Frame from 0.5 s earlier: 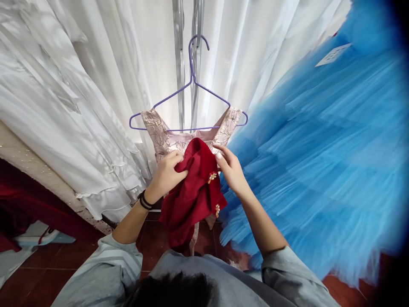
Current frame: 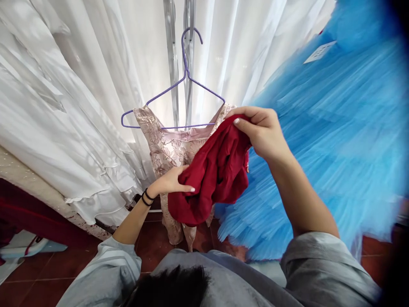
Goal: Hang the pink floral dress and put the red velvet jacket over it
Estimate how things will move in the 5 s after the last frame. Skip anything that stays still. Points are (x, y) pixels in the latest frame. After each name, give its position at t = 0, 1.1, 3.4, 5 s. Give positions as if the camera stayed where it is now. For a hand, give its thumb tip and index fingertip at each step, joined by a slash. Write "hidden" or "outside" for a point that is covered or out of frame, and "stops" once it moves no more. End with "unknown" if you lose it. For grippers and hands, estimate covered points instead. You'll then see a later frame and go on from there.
red velvet jacket: (214, 175) (182, 218) (122, 128) (177, 141)
left hand: (195, 189)/(195, 174) (192, 192)/(191, 194) (102, 90)/(98, 88) (163, 109)/(155, 116)
right hand: (234, 120)/(225, 118) (192, 213)/(185, 192) (144, 98)/(147, 97) (234, 101)/(230, 97)

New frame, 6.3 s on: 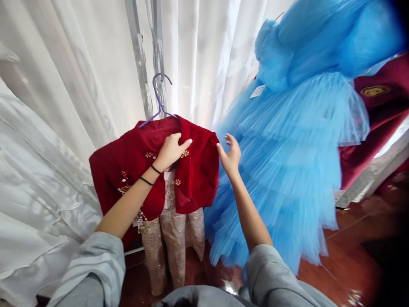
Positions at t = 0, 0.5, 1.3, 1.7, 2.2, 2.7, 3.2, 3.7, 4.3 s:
red velvet jacket: (162, 164) (163, 168) (164, 169) (167, 170) (165, 173) (167, 170) (164, 169) (167, 168) (163, 143)
right hand: (215, 143)/(215, 143) (216, 154)/(214, 152) (202, 200)/(201, 209) (187, 195)/(195, 187) (170, 180)/(172, 173) (136, 188)/(140, 167) (198, 195)/(197, 202) (190, 176)/(213, 163) (215, 119)/(210, 117)

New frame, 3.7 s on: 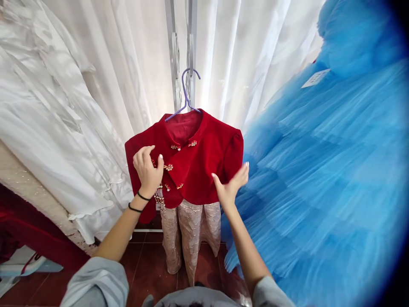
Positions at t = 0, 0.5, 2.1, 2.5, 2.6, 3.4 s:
red velvet jacket: (189, 160) (189, 136) hidden hidden hidden hidden
pink floral dress: (190, 229) (190, 229) (186, 194) (187, 195) (187, 195) (190, 199)
left hand: (164, 153)/(155, 144) (123, 129)/(129, 123) (159, 188)/(159, 190) (151, 182)/(150, 176) (135, 166)/(130, 157) (129, 145)/(131, 151)
right hand: (211, 173)/(239, 163) (248, 114)/(242, 112) unknown

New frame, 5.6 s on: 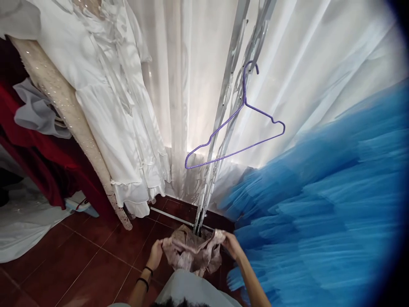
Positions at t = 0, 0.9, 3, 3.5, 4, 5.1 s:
red velvet jacket: hidden hidden hidden hidden (201, 255) (211, 209)
pink floral dress: (193, 252) (216, 215) (209, 201) (211, 195) stops
right hand: (223, 233)/(223, 238) (289, 174)/(295, 171) (240, 224)/(241, 226) unknown

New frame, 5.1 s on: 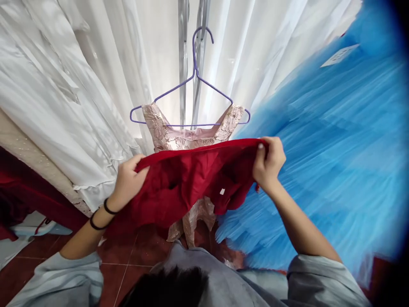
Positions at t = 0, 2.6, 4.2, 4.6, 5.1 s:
red velvet jacket: (189, 181) (135, 144) (161, 140) (188, 121) (200, 120)
left hand: (156, 169)/(155, 173) (132, 126)/(132, 128) (167, 105)/(163, 113) (175, 106)/(176, 102) (236, 114)/(233, 112)

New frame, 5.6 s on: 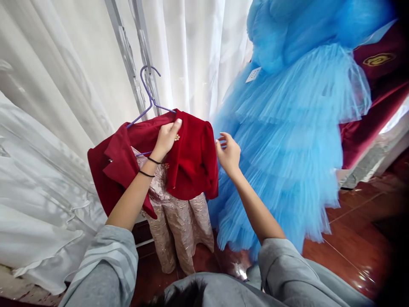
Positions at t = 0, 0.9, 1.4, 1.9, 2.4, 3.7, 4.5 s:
red velvet jacket: (167, 158) (166, 153) (161, 166) (159, 164) (164, 160) stops
left hand: (183, 120)/(180, 131) (127, 150)/(113, 142) (154, 147)/(155, 145) (113, 159)/(102, 155) (99, 162)/(99, 164) (182, 159)/(174, 148) (158, 146)/(154, 142)
right hand: (209, 141)/(212, 136) (179, 147)/(177, 144) (129, 126)/(143, 126) (147, 121)/(156, 128) (155, 148)/(158, 147) (205, 179)/(199, 184) (201, 192)/(204, 198)

